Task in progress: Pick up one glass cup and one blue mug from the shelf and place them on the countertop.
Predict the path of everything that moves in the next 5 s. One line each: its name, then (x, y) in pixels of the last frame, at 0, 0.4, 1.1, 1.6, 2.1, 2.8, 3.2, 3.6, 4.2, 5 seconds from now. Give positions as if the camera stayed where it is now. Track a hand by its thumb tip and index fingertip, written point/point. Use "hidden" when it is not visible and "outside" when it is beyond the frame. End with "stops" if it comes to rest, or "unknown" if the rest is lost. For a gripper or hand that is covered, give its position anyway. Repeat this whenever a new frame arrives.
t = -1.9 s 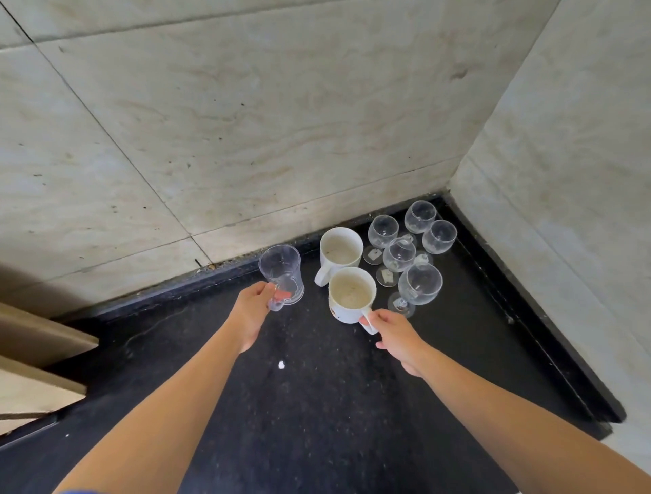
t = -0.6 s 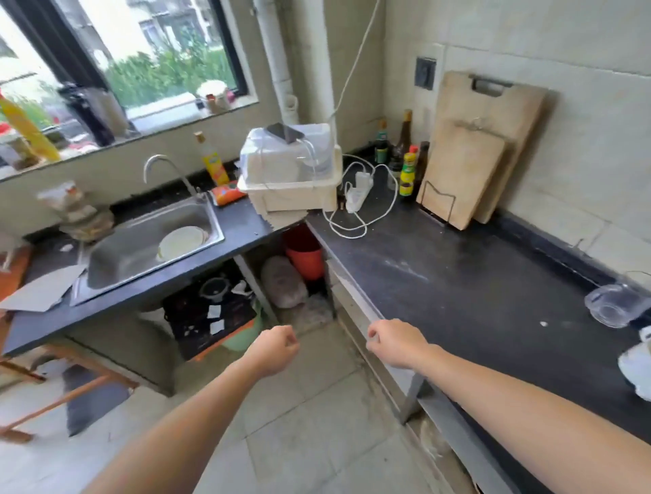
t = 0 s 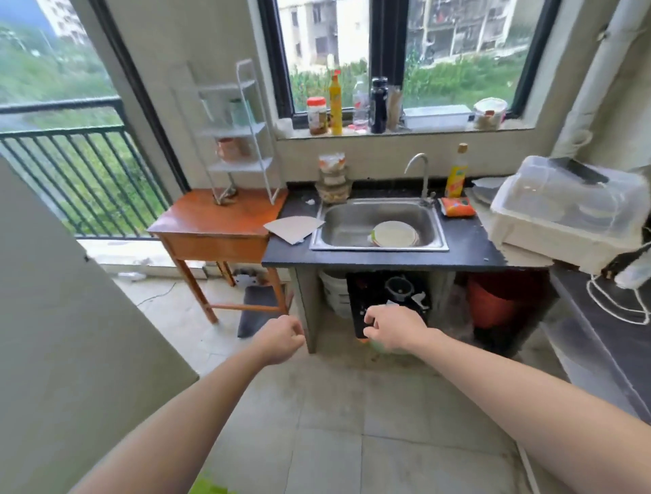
ribbed glass cup: hidden (213, 113) (213, 113) (213, 113) (213, 113) (213, 113) (213, 113) (214, 117) (211, 113) (243, 159)
teal blue mug: (241, 112) (241, 112) (241, 112) (241, 112) (241, 112) (240, 115) (235, 113) (234, 115) (229, 117) (271, 174)
left hand: (305, 336)/(304, 340) (222, 275)/(223, 279) (184, 197)/(184, 199) (177, 155)/(178, 157) (175, 140)/(177, 143) (172, 136)/(175, 139) (196, 124)/(200, 122) (201, 107)/(201, 112) (203, 106)/(203, 111) (234, 151)/(222, 151)
right hand: (363, 327)/(363, 321) (276, 258)/(279, 258) (217, 178)/(221, 176) (209, 131)/(212, 131) (215, 114)/(222, 113) (216, 114)/(226, 110) (225, 116)/(232, 112) (235, 111)/(232, 113) (231, 113)/(230, 118) (269, 163)/(258, 164)

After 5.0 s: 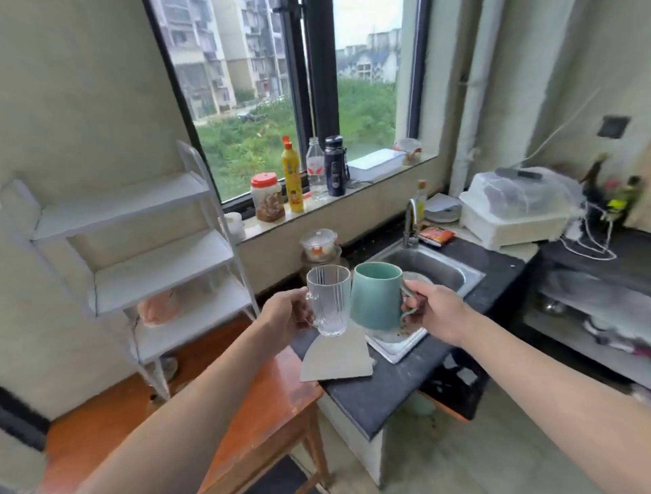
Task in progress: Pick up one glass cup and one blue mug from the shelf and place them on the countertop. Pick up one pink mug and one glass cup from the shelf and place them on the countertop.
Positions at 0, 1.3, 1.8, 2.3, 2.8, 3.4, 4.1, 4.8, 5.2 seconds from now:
ribbed glass cup: (329, 299) outside outside outside outside outside outside hidden hidden
teal blue mug: (376, 296) outside outside outside outside outside outside hidden hidden
left hand: (307, 294)/(305, 307) outside outside outside outside outside outside outside outside
right hand: (405, 283)/(406, 293) outside outside outside outside outside outside outside outside

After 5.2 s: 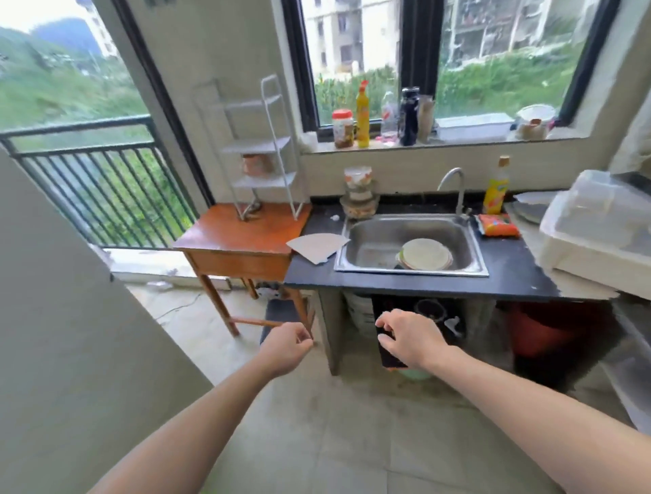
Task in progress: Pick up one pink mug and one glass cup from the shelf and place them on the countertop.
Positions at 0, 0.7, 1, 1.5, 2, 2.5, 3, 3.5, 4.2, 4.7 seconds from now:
pink mug: (256, 165) (256, 165) (256, 165) (256, 165) (256, 165) (249, 172) (238, 189) (295, 232) (508, 438) outside
patterned glass mug: hidden (276, 166) (276, 166) (276, 166) (276, 166) (270, 168) (257, 185) (302, 231) outside outside
left hand: (313, 338)/(312, 343) (250, 242)/(252, 246) (227, 224)/(228, 227) (214, 184)/(216, 188) (243, 169)/(240, 163) (242, 168)/(242, 170) (229, 185)/(225, 187) (284, 221)/(279, 221) (489, 402)/(479, 397) outside
right hand: (378, 332)/(374, 321) (290, 227)/(291, 225) (263, 214)/(264, 209) (250, 184)/(256, 178) (272, 168)/(279, 164) (266, 160)/(267, 171) (264, 187)/(257, 192) (311, 237)/(299, 241) outside outside

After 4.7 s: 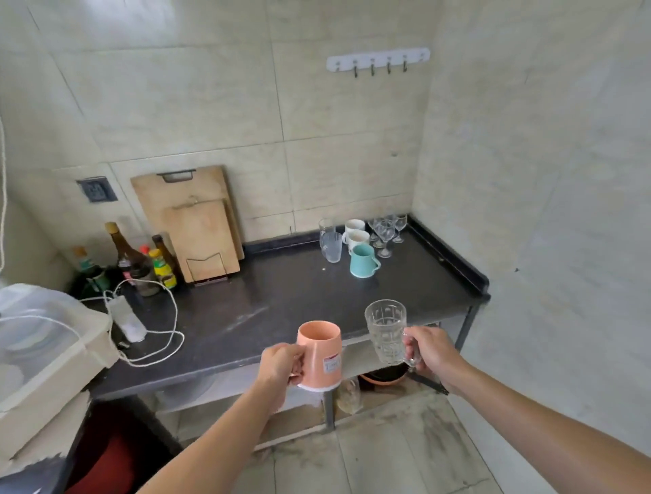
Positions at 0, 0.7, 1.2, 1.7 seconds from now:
pink mug: (319, 355) (330, 280) (332, 268) (337, 264)
patterned glass mug: (387, 331) (371, 262) stops
left hand: (300, 354)/(303, 358) (317, 276)/(322, 278) (325, 265)/(327, 268) (333, 268)/(332, 270)
right hand: (407, 334)/(406, 348) (384, 264)/(384, 269) (374, 267)/(374, 267) (380, 270)/(380, 269)

